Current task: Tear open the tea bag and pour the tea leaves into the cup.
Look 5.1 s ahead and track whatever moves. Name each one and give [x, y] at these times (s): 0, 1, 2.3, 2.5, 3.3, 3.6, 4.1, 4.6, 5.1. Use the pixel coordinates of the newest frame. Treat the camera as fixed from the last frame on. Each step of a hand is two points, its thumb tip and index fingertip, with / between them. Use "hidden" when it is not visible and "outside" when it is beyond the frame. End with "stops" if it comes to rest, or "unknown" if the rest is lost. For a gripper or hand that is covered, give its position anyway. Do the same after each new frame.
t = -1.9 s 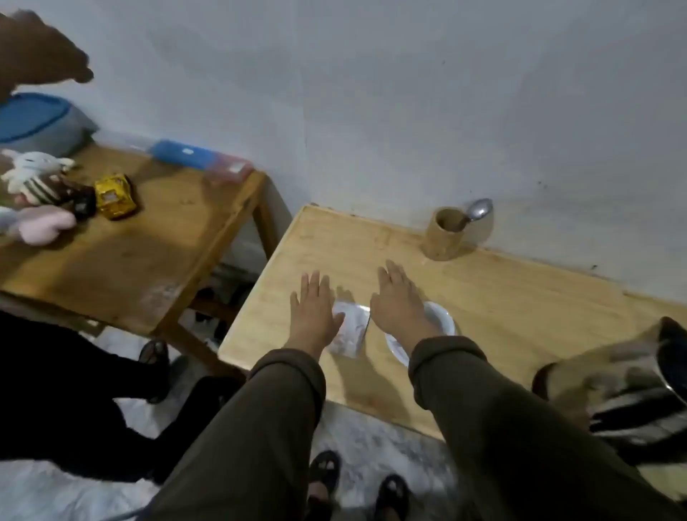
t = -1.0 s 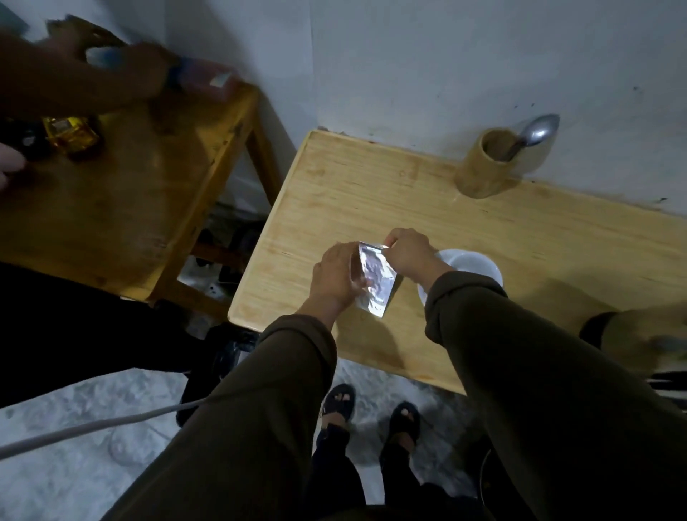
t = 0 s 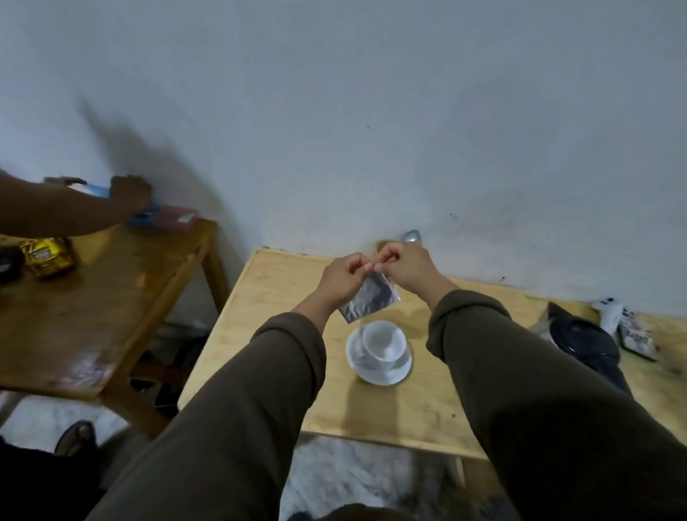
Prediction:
silver foil tea sachet: [369, 295] [408, 309] [390, 322] [393, 326] [384, 332] [387, 337] [382, 345] [386, 338] [392, 322]
left hand: [371, 265]/[374, 271] [401, 277]/[407, 284] [391, 294]/[397, 302] [392, 305]/[401, 313] [377, 312]/[372, 327] [375, 319]/[369, 331] [367, 335]/[361, 343] [371, 328]/[376, 334] [368, 324]/[372, 321]
right hand: [376, 268]/[376, 265] [413, 271]/[407, 276] [396, 290]/[398, 290] [401, 296]/[398, 298] [392, 323]/[390, 324] [400, 329]/[397, 330] [396, 353]/[392, 341] [400, 339]/[394, 339] [401, 336]/[417, 338]

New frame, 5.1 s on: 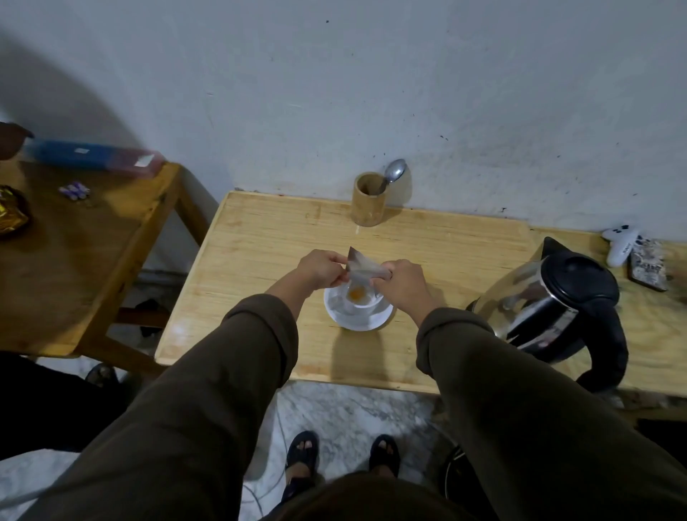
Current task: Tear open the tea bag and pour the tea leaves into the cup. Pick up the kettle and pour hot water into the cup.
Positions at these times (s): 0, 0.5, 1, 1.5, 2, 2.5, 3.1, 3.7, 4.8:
silver foil tea sachet: [364, 269] [364, 267] [365, 266] [360, 266] [363, 267] [361, 266] [336, 280] [287, 281] [290, 304]
left hand: [340, 270]/[347, 267] [347, 268]/[350, 274] [351, 269]/[355, 271] [361, 274]/[349, 269] [357, 270]/[351, 265] [361, 269]/[357, 268] [326, 266]/[327, 269] [259, 291]/[272, 283] [357, 323]/[338, 303]
right hand: [376, 283]/[391, 285] [373, 279]/[379, 283] [369, 274]/[380, 266] [368, 271]/[375, 273] [383, 272]/[370, 265] [370, 267]/[373, 274] [348, 279]/[346, 274] [294, 304]/[295, 302] [420, 307]/[416, 294]

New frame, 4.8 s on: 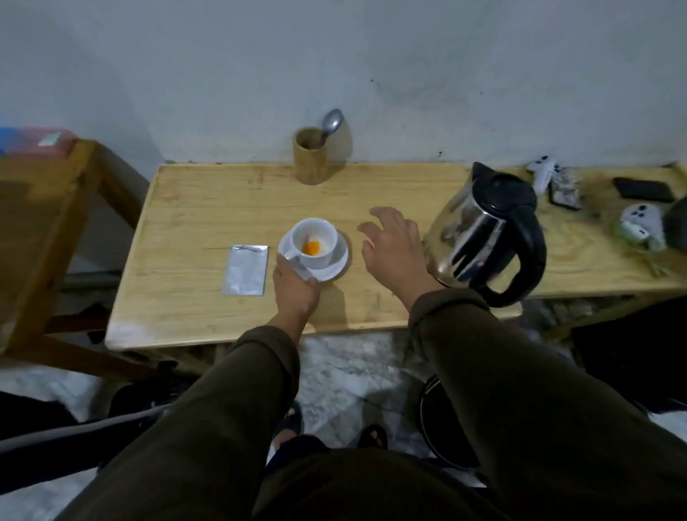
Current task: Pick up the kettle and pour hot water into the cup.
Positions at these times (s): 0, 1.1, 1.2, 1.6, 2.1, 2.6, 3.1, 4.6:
steel electric kettle with black handle: [485, 233] [454, 214] [437, 202] [394, 225] [386, 236] [387, 234] [388, 231] [387, 222]
left hand: [313, 273]/[293, 258] [317, 264]/[284, 268] [314, 262]/[286, 267] [291, 248]/[294, 260] stops
right hand: [370, 244]/[364, 233] [514, 219]/[517, 208] [502, 199]/[502, 187] [429, 177]/[418, 162] [375, 174]/[367, 166] [359, 161]/[354, 164] [353, 164]/[352, 165] [340, 161]/[341, 165]

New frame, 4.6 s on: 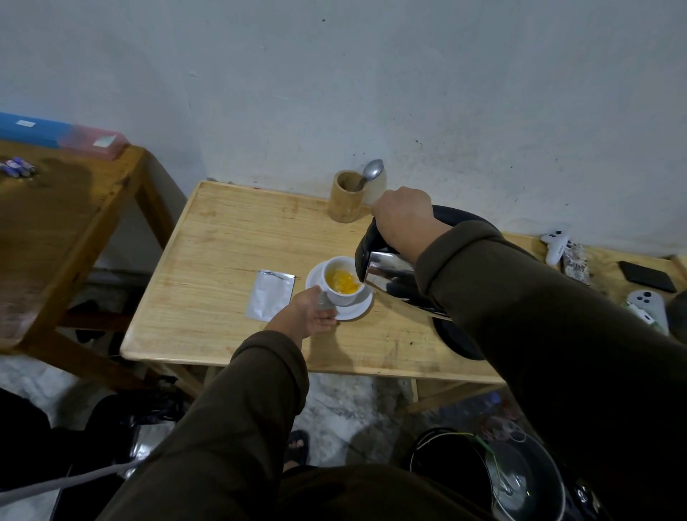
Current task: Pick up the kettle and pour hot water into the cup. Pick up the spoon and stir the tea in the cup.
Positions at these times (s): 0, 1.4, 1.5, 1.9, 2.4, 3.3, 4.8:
steel electric kettle with black handle: [416, 272] [418, 284] [419, 285] [452, 282] [520, 288] [515, 308] [500, 289]
left hand: [324, 286]/[323, 299] [322, 285]/[323, 298] [321, 284]/[324, 297] [335, 305]/[317, 310] [352, 317]/[343, 321] [357, 323]/[351, 322] [313, 280]/[315, 292]
right hand: [392, 213]/[390, 215] [411, 217]/[403, 215] [418, 221]/[410, 217] [493, 238]/[487, 229] [559, 301]/[572, 286] [547, 331]/[563, 318] [375, 196]/[372, 197]

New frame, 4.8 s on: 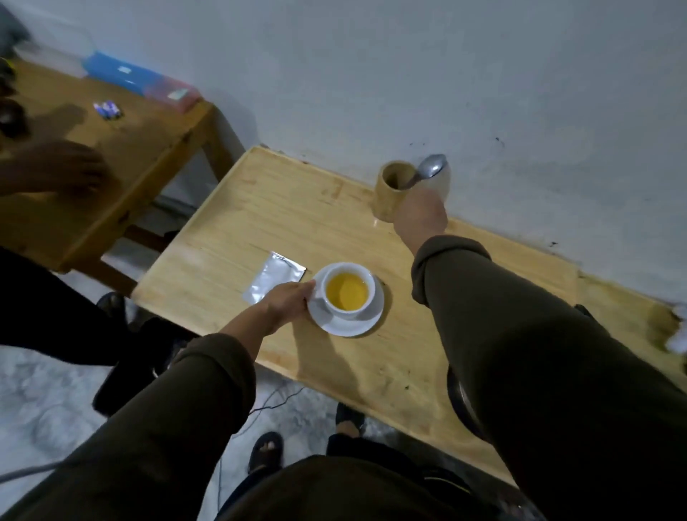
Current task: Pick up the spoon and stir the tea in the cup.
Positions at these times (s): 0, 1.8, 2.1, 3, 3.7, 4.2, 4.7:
metal spoon: [418, 176] hidden [403, 149] [366, 258] [344, 279] [347, 284] [357, 284]
left hand: [315, 281]/[319, 293] [321, 284]/[322, 291] [319, 291]/[323, 292] [324, 289]/[319, 301] [324, 292]/[309, 303] [323, 291]/[318, 301] [322, 292]/[319, 299]

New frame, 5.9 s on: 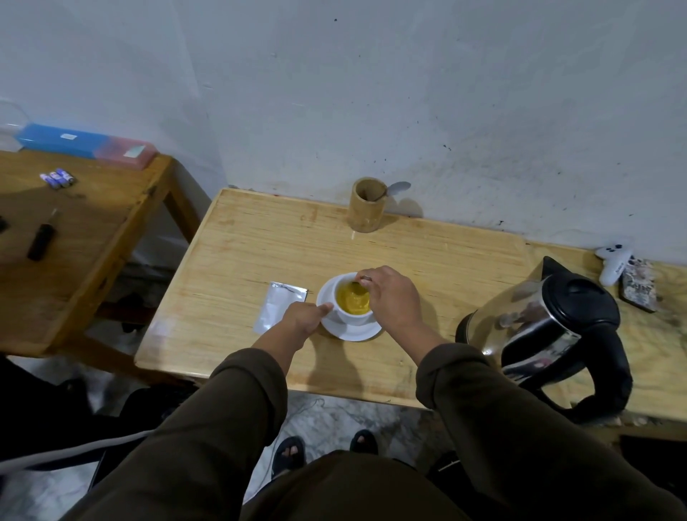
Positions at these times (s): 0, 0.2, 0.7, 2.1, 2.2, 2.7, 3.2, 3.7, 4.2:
metal spoon: [363, 285] [356, 290] [356, 288] [364, 300] [366, 307] [382, 338] [417, 342] [413, 333] [413, 333]
left hand: [330, 304]/[325, 314] [330, 303]/[324, 313] [331, 303]/[323, 314] [332, 302]/[320, 315] [334, 303]/[322, 314] [335, 302]/[320, 313] [343, 329]/[325, 315] stops
right hand: [366, 278]/[356, 278] [360, 282]/[352, 284] [361, 281]/[352, 284] [365, 297]/[358, 299] [366, 306]/[363, 305] [389, 368]/[392, 359] [419, 364]/[419, 357] [411, 350]/[420, 357] [417, 347]/[419, 355]

